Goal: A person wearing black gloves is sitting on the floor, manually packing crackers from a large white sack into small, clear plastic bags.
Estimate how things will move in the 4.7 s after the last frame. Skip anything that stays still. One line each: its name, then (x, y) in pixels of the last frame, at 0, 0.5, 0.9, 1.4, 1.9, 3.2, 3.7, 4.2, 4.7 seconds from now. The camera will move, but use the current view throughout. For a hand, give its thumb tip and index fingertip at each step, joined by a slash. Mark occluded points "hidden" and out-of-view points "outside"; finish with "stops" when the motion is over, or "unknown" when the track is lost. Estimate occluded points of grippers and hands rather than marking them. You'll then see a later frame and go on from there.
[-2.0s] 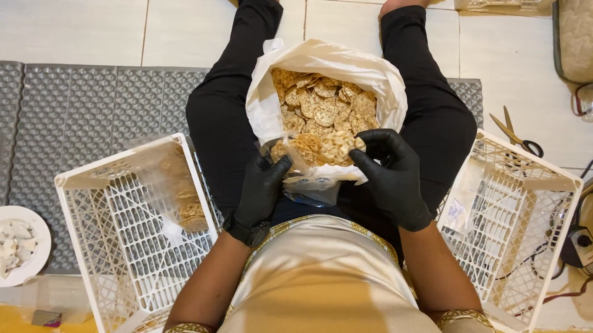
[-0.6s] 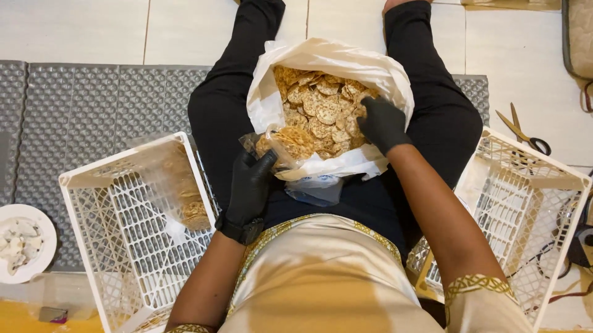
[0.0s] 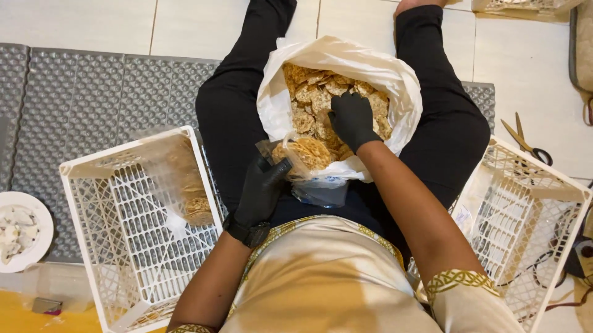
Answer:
small clear plastic bag of crackers: (289, 154) (304, 179) (306, 184) (306, 178) (305, 181) (263, 147) (275, 148) (312, 180) (310, 185)
round tan cracker: hidden (355, 119) (361, 176) (348, 175) (336, 182) hidden hidden hidden hidden
round tan cracker: hidden hidden hidden hidden hidden hidden hidden (357, 157) (355, 173)
left hand: (302, 165)/(302, 142) (312, 189)/(304, 167) (316, 190)/(309, 172) (319, 185)/(315, 163) (314, 184)/(312, 166) (271, 151)/(260, 133) (278, 149)/(270, 132) (326, 190)/(317, 173) (317, 190)/(311, 170)
right hand: (331, 113)/(337, 110) (365, 125)/(374, 121) (372, 186)/(379, 178) (350, 180)/(348, 167) (344, 190)/(341, 174) (336, 116)/(306, 93) (339, 108)/(333, 100) (364, 158)/(375, 154) (368, 176)/(365, 167)

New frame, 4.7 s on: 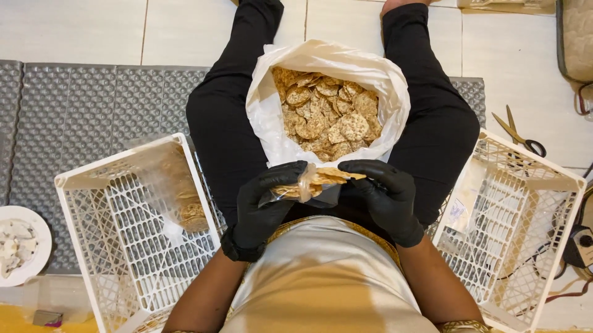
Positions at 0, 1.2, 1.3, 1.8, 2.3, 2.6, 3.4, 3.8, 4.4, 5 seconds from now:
small clear plastic bag of crackers: (296, 188) (293, 183) (293, 185) (294, 185) (266, 153) (262, 154) (265, 156) (273, 154) (278, 155) (295, 185)
round tan cracker: (341, 174) (311, 189) hidden hidden hidden hidden hidden hidden hidden hidden
left hand: (304, 192)/(297, 173) (294, 186)/(297, 163) (294, 189)/(298, 166) (294, 188)/(298, 166) (264, 159)/(262, 142) (263, 161)/(259, 140) (270, 170)/(278, 154) (277, 166)/(274, 140) (272, 178)/(285, 150) (302, 194)/(294, 173)
right hand: (354, 177)/(351, 168) (320, 201)/(317, 182) (323, 197)/(319, 184) (316, 201)/(316, 181) (367, 108)/(358, 99) (312, 113)/(306, 105) (329, 141)/(329, 133) (327, 144)/(328, 120) (332, 138)/(335, 134) (352, 181)/(348, 175)

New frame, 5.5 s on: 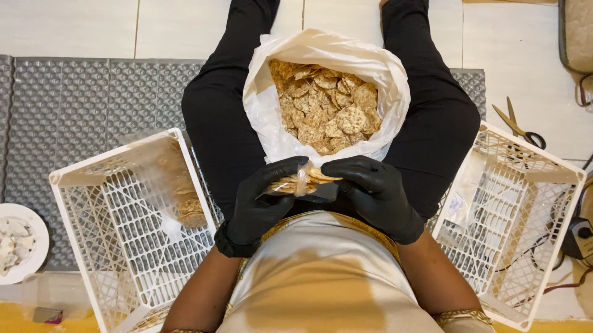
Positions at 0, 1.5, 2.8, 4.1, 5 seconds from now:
small clear plastic bag of crackers: (295, 183) (308, 185) (292, 166) (294, 157) (309, 184)
left hand: (301, 186)/(298, 161) (317, 173)/(319, 163) (297, 164)/(292, 144) (319, 163)/(286, 134) (311, 177)/(311, 156)
right hand: (338, 180)/(329, 171) (308, 191)/(336, 192) (360, 97)/(367, 82) (319, 161)/(327, 157) (321, 175)/(328, 172)

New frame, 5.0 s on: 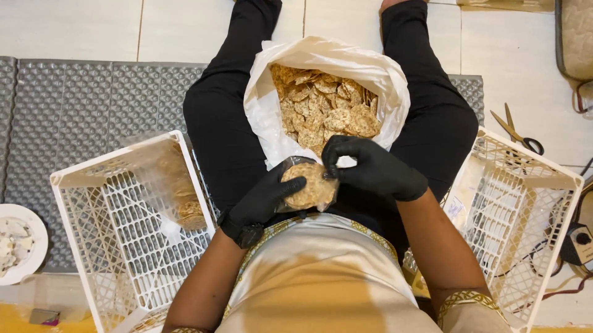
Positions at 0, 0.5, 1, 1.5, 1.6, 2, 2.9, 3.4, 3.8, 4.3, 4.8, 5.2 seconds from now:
small clear plastic bag of crackers: (309, 185) (297, 169) (295, 160) (301, 168) (302, 170) (307, 181) (303, 173) (299, 169) (304, 179) (290, 170) (293, 169) (301, 157)
left hand: (311, 179)/(311, 158) (296, 166)/(290, 143) (298, 153)/(292, 139) (290, 159)/(290, 148) (294, 164)/(293, 148) (299, 171)/(300, 152) (293, 179)/(285, 149) (278, 159)/(282, 152) (290, 167)/(294, 155) (278, 163)/(275, 149) (278, 161)/(272, 148) (291, 155)/(283, 140)
right hand: (321, 176)/(328, 173) (322, 164)/(328, 158) (325, 167)/(320, 154) (328, 163)/(335, 154) (327, 160)/(328, 143) (334, 179)/(352, 177) (341, 167)/(350, 160) (334, 162)/(347, 154) (331, 176)/(345, 183) (341, 174)/(355, 175) (362, 150)/(376, 150) (327, 160)/(344, 154)

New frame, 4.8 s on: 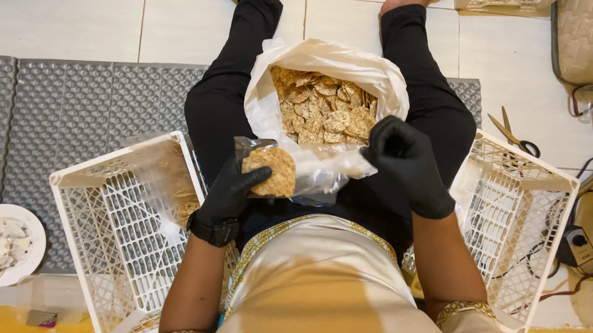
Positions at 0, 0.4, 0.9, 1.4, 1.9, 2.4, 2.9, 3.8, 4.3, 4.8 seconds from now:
small clear plastic bag of crackers: (295, 171) (303, 159) (296, 163) (297, 170) (300, 172) (311, 185) (302, 161) (300, 164) (302, 165) (299, 171)
left hand: (280, 164)/(274, 150) (293, 158)/(285, 143) (278, 163)/(267, 144) (281, 170)/(268, 143) (288, 174)/(279, 149) (288, 179)/(288, 160) (276, 161)/(275, 147) (280, 170)/(268, 145) (288, 177)/(276, 156) (285, 174)/(276, 155)
right hand: (363, 153)/(377, 153) (329, 163)/(345, 157) (340, 169)/(339, 162) (339, 175)/(336, 165) (348, 166)/(365, 163) (349, 169)/(365, 165) (375, 134)/(378, 132) (359, 144)/(359, 149) (367, 151)/(361, 159) (363, 168)/(358, 170)

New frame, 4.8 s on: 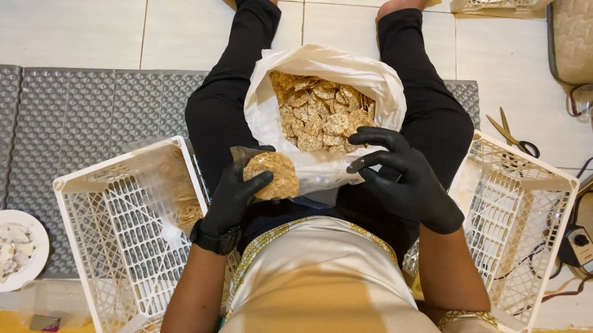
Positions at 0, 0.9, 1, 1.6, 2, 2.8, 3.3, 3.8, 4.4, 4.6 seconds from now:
small clear plastic bag of crackers: (296, 173) (293, 162) (294, 162) (298, 160) (287, 170) (296, 179) (300, 185) (303, 193) (305, 187) (297, 154)
left hand: (283, 176)/(274, 158) (262, 159)/(257, 143) (266, 159)/(262, 144) (264, 159)/(262, 150) (265, 170)/(257, 152) (272, 174)/(271, 155) (273, 177)/(274, 159) (284, 185)/(282, 169) (280, 180)/(279, 159) (287, 179)/(277, 152)
right hand: (360, 169)/(355, 171) (341, 187)/(345, 163) (338, 182)/(339, 167) (344, 175)/(340, 164) (361, 153)/(354, 125) (347, 163)/(338, 159) (343, 166)/(344, 161) (351, 184)/(361, 187) (364, 161)/(374, 160) (345, 151)/(358, 121)

